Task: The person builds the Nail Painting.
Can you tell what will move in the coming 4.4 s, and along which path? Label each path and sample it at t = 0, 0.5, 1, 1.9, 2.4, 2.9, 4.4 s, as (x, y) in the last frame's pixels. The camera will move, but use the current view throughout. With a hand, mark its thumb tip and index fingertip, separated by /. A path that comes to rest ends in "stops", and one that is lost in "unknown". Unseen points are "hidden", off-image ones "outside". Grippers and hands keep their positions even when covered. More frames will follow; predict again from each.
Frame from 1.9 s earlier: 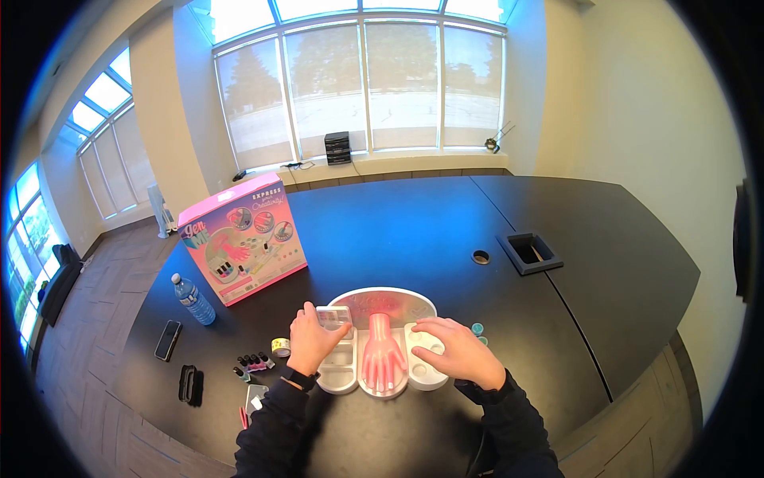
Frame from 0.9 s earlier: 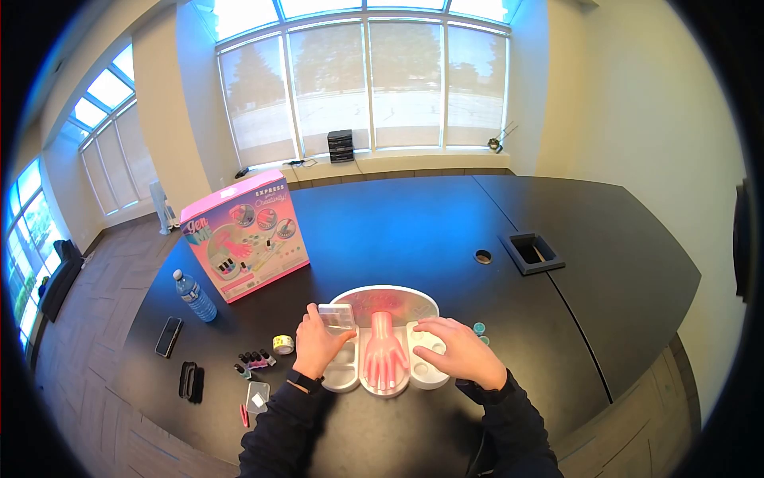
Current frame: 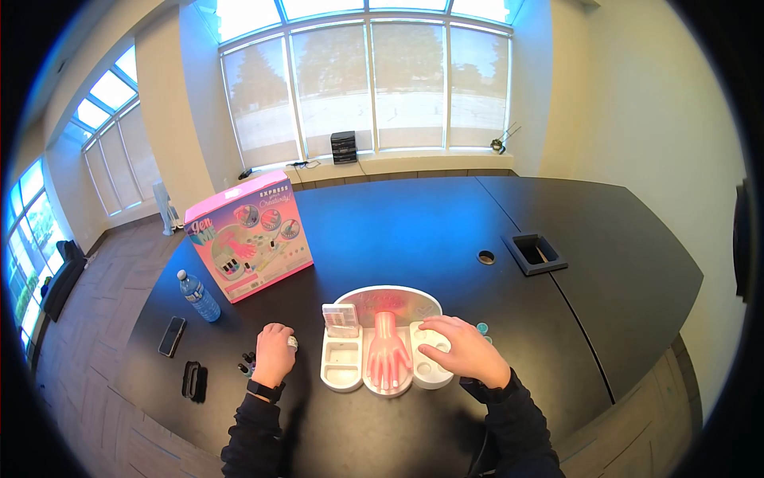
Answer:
yellow sticker roll: (291, 343) (289, 345) (302, 342) (336, 349) stops
left hand: (291, 345)/(292, 331) (283, 344)/(285, 335) (296, 346)/(298, 332) (332, 353)/(334, 341) (334, 356)/(334, 346) (328, 359)/(329, 346) (243, 356)/(242, 350)

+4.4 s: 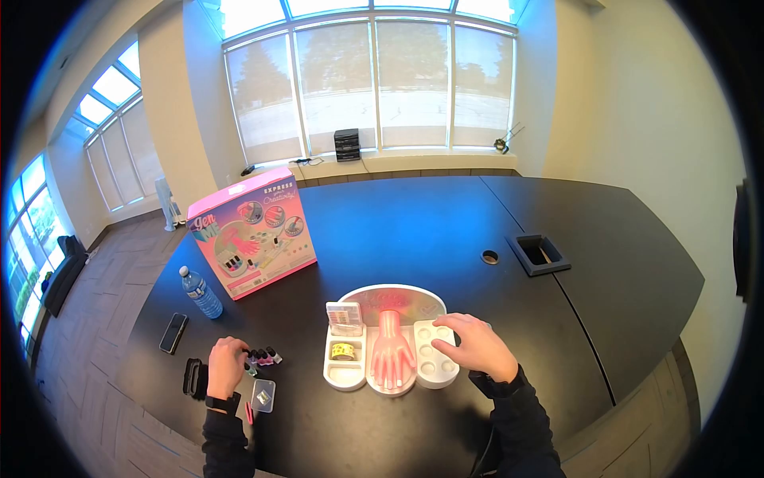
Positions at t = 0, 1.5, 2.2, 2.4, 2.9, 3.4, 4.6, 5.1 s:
purple nail polish bottle: (252, 357) (331, 364) stops
bright pink nail polish bottle: (258, 354) (258, 354) (258, 354) (258, 354) (258, 354) hidden (252, 341) (309, 349)
left hand: (245, 354)/(244, 347) (326, 362)/(328, 355) (328, 366)/(330, 358) (329, 368)/(331, 358) (329, 369)/(330, 356) (277, 354)/(274, 341) (242, 341)/(243, 334) (298, 350)/(299, 340)

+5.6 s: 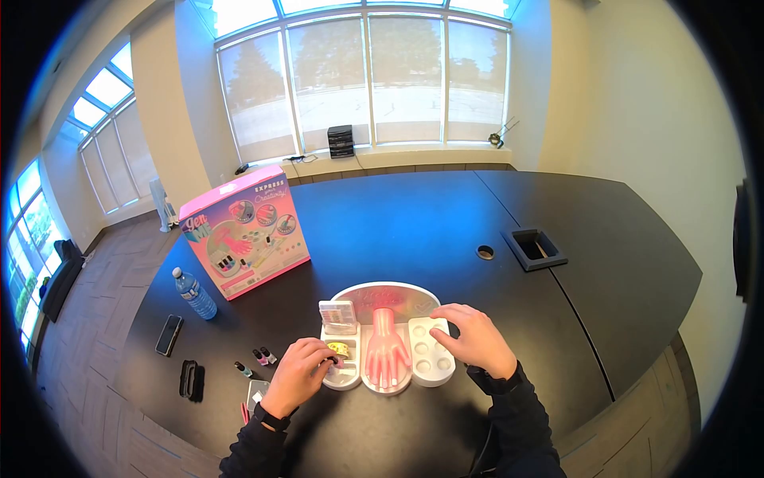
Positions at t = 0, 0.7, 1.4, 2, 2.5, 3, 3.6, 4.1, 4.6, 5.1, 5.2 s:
pair of pink nail polish bottles: (265, 356) (265, 356) (265, 356) (265, 356) (267, 356) (266, 356) (265, 355) (267, 356) (269, 353) (308, 352) (323, 355)
left hand: (330, 361)/(333, 352) (332, 365)/(334, 358) (331, 367)/(334, 357) (277, 353)/(274, 336) (264, 354)/(263, 344) (259, 352)/(262, 344) (262, 356)/(264, 344) (267, 356)/(265, 348) (268, 354)/(266, 346) (307, 355)/(307, 344) (321, 359)/(321, 348)

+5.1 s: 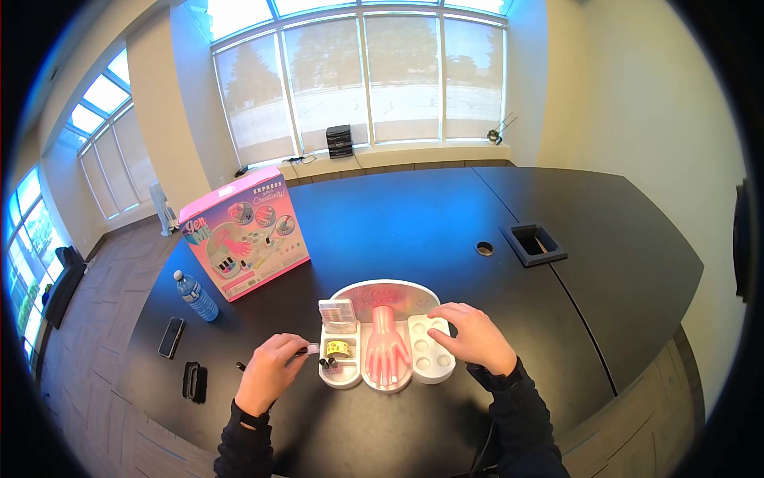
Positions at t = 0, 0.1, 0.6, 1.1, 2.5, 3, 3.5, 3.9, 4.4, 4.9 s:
pair of pink nail polish bottles: (307, 350) (322, 353) (350, 360) stops
teal nail polish bottle: (241, 367) (241, 367) (241, 367) (241, 367) (241, 367) (241, 367) (244, 370) (247, 371) (246, 372) (267, 367)
left hand: (307, 354)/(306, 343) (321, 357)/(320, 346) (348, 363)/(350, 356) (349, 365)/(353, 356) (351, 369)/(354, 358) (337, 370)/(341, 354) (256, 364)/(252, 348) (243, 369)/(238, 362) (240, 368)/(237, 362) (260, 366)/(259, 359)

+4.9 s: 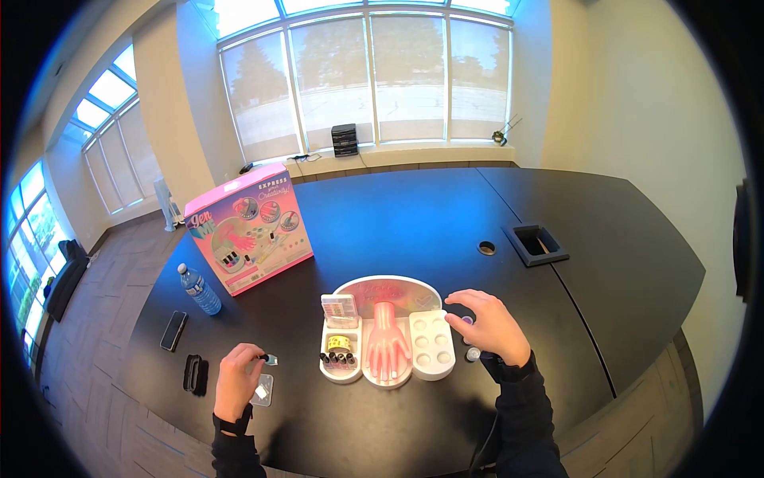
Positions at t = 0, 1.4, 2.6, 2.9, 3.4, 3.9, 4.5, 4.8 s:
teal nail polish bottle: (269, 360) (333, 367) stops
purple glitter pot: (467, 320) (467, 320) (466, 321) (466, 322) (456, 309) (422, 321) stops
left hand: (261, 359)/(260, 352) (331, 369)/(332, 363) (353, 320)/(350, 310) (350, 318)/(346, 307) (341, 318)/(338, 308) (339, 316)/(334, 306) stops
right hand: (448, 314)/(449, 300) (454, 310)/(454, 295) (468, 320)/(469, 311) (465, 321)/(467, 317) (458, 309)/(460, 304) (426, 322)/(424, 318) (421, 324)/(421, 322) (420, 326)/(421, 323)

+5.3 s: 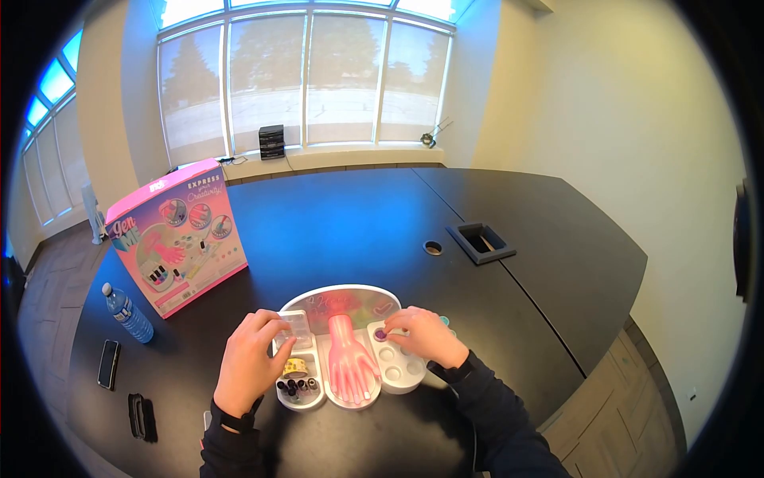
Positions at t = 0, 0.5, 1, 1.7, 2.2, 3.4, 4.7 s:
blue glitter pot: (444, 320) (444, 320) (442, 323) (429, 315) (406, 326) (402, 330) (401, 330)
left hand: (291, 339)/(284, 328) (290, 338)/(284, 327) (297, 341)/(290, 330) (300, 343)/(294, 332) (305, 346)/(298, 335) stops
right hand: (389, 334)/(388, 329) (442, 318)/(443, 307) (442, 324)/(443, 315) (431, 316)/(431, 304) (407, 329)/(404, 316) (409, 329)/(408, 318) (429, 335)/(432, 327)

